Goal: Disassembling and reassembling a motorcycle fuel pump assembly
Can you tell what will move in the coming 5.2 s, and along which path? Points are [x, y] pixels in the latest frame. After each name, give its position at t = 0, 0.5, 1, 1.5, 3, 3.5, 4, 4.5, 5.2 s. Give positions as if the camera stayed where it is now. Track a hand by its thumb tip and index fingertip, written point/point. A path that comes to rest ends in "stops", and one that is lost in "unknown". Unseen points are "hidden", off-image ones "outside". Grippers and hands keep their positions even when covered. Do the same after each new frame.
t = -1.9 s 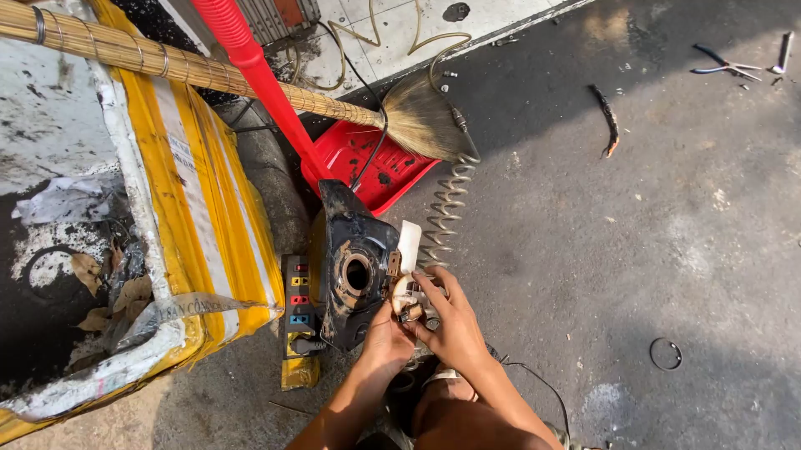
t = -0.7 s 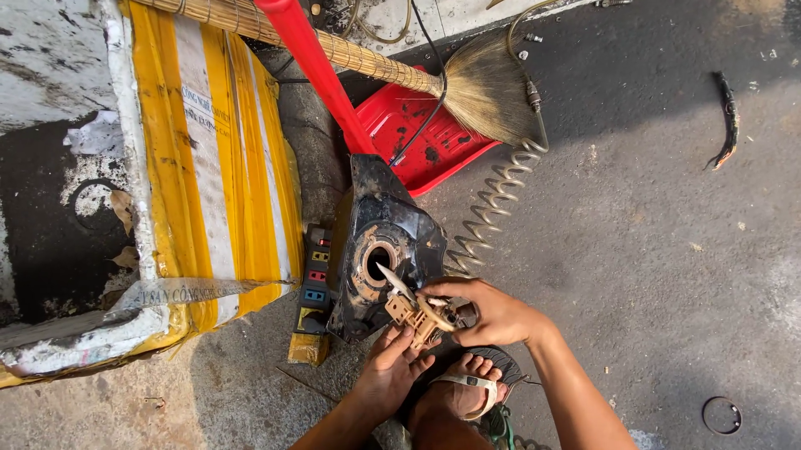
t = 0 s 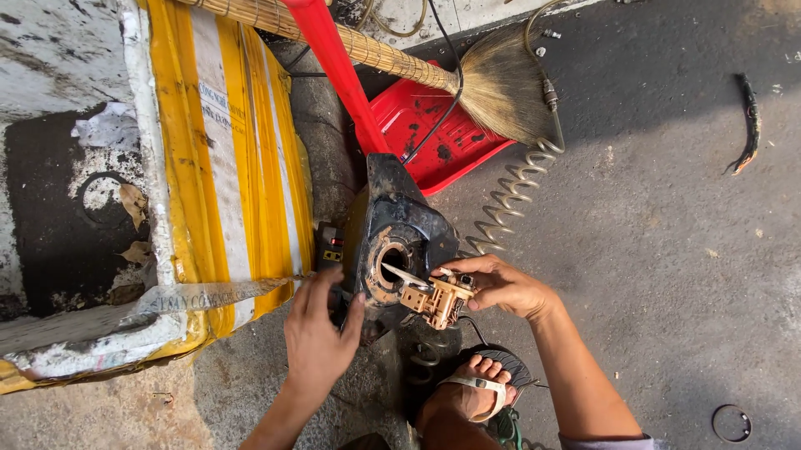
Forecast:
fuel pump assembly: [434, 297] [414, 276] [413, 267] [410, 263] [419, 291] [420, 292] [419, 290] [420, 291] [431, 299]
black fuel tank: [396, 245] [393, 244] [403, 245] [403, 244] [430, 254] stops
left hand: [357, 295]/[337, 270] [362, 290]/[349, 254] [372, 299]/[365, 260] [371, 299]/[361, 260] [382, 301]/[388, 260] [389, 304]/[396, 262] [389, 306]/[396, 263] [387, 306]/[396, 265] [401, 317]/[412, 276]
right hand: [480, 308]/[438, 274] [445, 280]/[422, 253] [433, 277]/[420, 247] [424, 282]/[417, 247] [404, 322]/[432, 296] [400, 316]/[430, 291] [396, 314]/[430, 288] [398, 316]/[428, 290] [425, 329]/[442, 303]

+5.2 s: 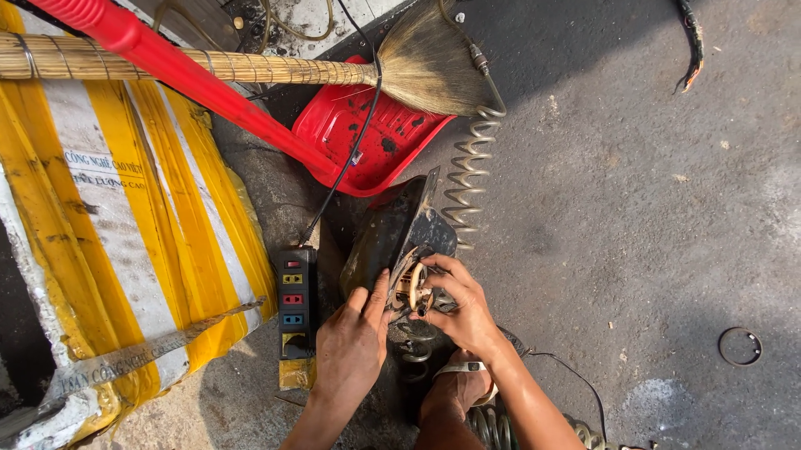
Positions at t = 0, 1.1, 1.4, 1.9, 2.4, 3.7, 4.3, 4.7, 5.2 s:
fuel pump assembly: [412, 288] [410, 282] [412, 284] [437, 307] [562, 306] [776, 311] [767, 316] [772, 315] [753, 309]
black fuel tank: [398, 247] [409, 245] [415, 249] [418, 246] [571, 263] outside outside stops
left hand: [385, 315]/[382, 272] [402, 314]/[383, 274] [405, 319]/[379, 280] [368, 284]/[393, 271] [498, 285]/[518, 263] [779, 290]/outside [781, 288]/outside [780, 285]/outside [787, 284]/outside
right hand: [415, 318]/[423, 289] [407, 313]/[414, 283] [409, 315]/[418, 284] [433, 337]/[440, 308] [540, 323]/[567, 308] [777, 339]/[796, 318] [799, 359]/[791, 320] [796, 356]/[794, 320] [771, 350]/[781, 317]

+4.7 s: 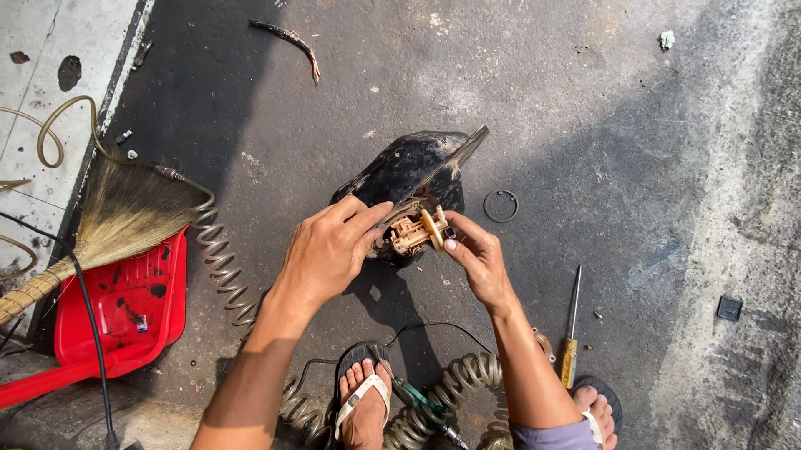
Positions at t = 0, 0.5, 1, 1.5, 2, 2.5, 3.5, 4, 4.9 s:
left hand: [372, 228]/[388, 209] [371, 227]/[386, 209] [375, 231]/[391, 213] [374, 231]/[391, 214] [375, 230]/[390, 214] [374, 230]/[389, 213] [369, 229]/[391, 220] [386, 225]/[381, 202] [386, 215]/[377, 201]
right hand: [443, 247]/[437, 220] [434, 252]/[431, 223] [422, 244]/[434, 221] [425, 248]/[428, 217] [410, 260]/[414, 218] [435, 242]/[430, 222] [425, 261]/[420, 226] [418, 245]/[413, 206] [416, 237]/[405, 201]

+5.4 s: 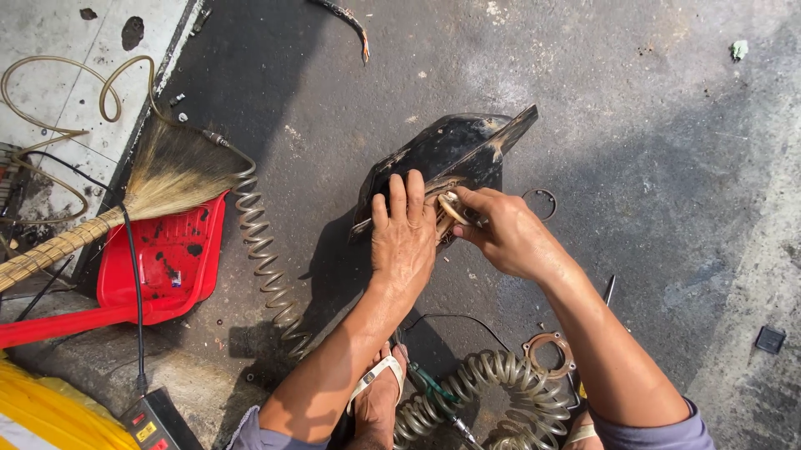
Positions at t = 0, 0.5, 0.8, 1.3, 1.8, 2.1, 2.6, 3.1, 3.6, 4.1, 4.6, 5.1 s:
fuel pump assembly: [449, 210] [452, 213] [457, 217] [453, 223] [454, 222] [456, 225] [455, 232] [460, 227] [475, 221] [490, 223] [493, 228] [493, 231]
black fuel tank: [441, 170] [437, 172] [438, 173] [439, 176] [442, 177] [445, 178] [450, 183] [466, 174] [467, 175] [474, 174] [465, 183] [456, 186]
yellow-handled screwdriver: [608, 292] [608, 292] [608, 292] [608, 292] [608, 292] [608, 292] [608, 292] [608, 292] [629, 330] [550, 288] [453, 258] [437, 248]
left hand: [431, 223]/[421, 200] [436, 218]/[422, 194] [433, 217]/[425, 198] [435, 252]/[426, 200] [432, 244]/[427, 203] [433, 248]/[430, 202] [427, 230]/[431, 206] [446, 258]/[441, 201] [461, 240]/[457, 202] [469, 222]/[471, 204] [472, 211]/[474, 208] [467, 221]/[471, 212]
right hand: [454, 233]/[450, 196] [451, 234]/[457, 194] [464, 234]/[466, 198] [458, 241]/[459, 202] [456, 242]/[461, 203] [457, 245]/[463, 205] [451, 253]/[464, 213] [454, 253]/[472, 209] [616, 349]/[630, 353] [602, 325]/[600, 273] [557, 285]/[555, 277] [495, 246]/[506, 254]

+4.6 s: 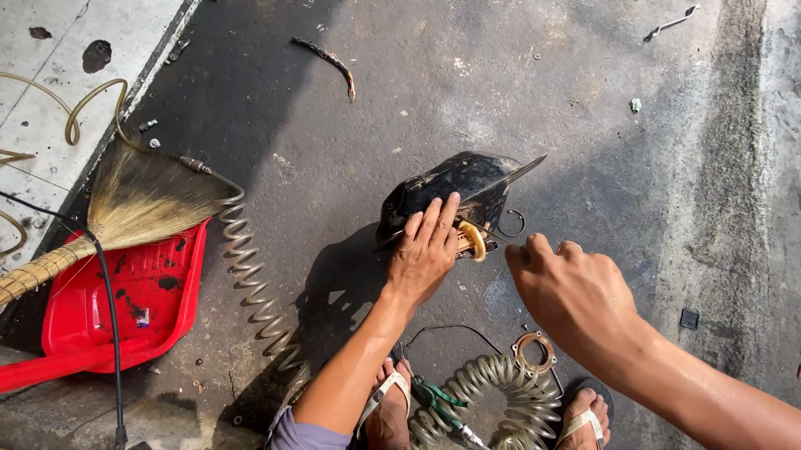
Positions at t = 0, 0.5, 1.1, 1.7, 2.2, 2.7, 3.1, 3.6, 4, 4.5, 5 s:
fuel pump assembly: [469, 240] [472, 242] [475, 244] [472, 247] [461, 260] [446, 254] [412, 181] [426, 174] [429, 150] [428, 126] [431, 134]
black rubber O-ring: [509, 222] [509, 222] [509, 222] [509, 222] [509, 222] [536, 209] [517, 212] [625, 109] [556, 82] [493, 110] [476, 111]
yellow-handled screwdriver: [503, 243] [500, 232] [495, 216] [554, 203] [591, 288] [537, 287] stops
left hand: [450, 226]/[451, 224] [453, 233]/[452, 226] [454, 233]/[455, 228] [456, 253]/[461, 237] [447, 276]/[458, 256] [438, 272]/[430, 247] [381, 166]/[396, 163] [398, 149]/[403, 154] [414, 151]/[417, 142] [437, 140]/[406, 121] [459, 157]/[430, 131]
right hand: [542, 275]/[535, 271] [486, 250]/[494, 256] [517, 223]/[517, 221] [538, 221]/[532, 214] [587, 311]/[577, 301] [521, 221]/[526, 215] [516, 221]/[521, 220] [610, 122]/[620, 120] [540, 125]/[551, 113] [491, 145]/[498, 139] [476, 126]/[476, 117]

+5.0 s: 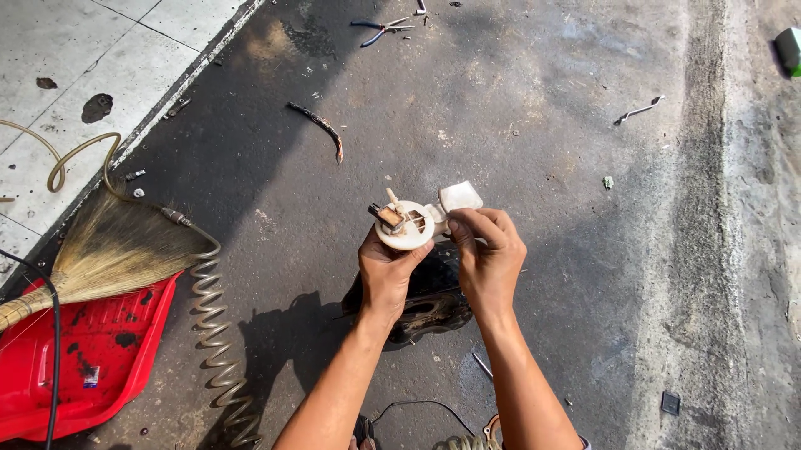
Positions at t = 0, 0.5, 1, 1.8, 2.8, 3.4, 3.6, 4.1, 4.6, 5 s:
fuel pump assembly: [412, 222] [408, 217] [408, 215] [412, 214] [403, 208] [442, 214] [443, 218] [424, 210] [410, 226] [407, 225]
black rubber O-ring: [448, 225] [433, 215] [431, 219] [438, 219] [427, 216] [430, 226] [430, 229] [432, 239] [409, 253] [406, 251]
left hand: [438, 246]/[411, 220] [434, 236]/[402, 217] [432, 230]/[400, 212] [433, 236]/[405, 213] [416, 230]/[387, 207] [427, 235]/[419, 212] [436, 240]/[435, 218] [404, 228]/[414, 200] [365, 223]/[413, 219] [358, 221]/[410, 225]
right hand: [453, 220]/[453, 212] [442, 223]/[444, 214] [434, 229]/[441, 212] [435, 235]/[441, 204] [412, 242]/[429, 210] [480, 221]/[464, 206] [484, 229]/[457, 214] [438, 258]/[430, 256] [442, 238]/[442, 227] [428, 246]/[428, 247]

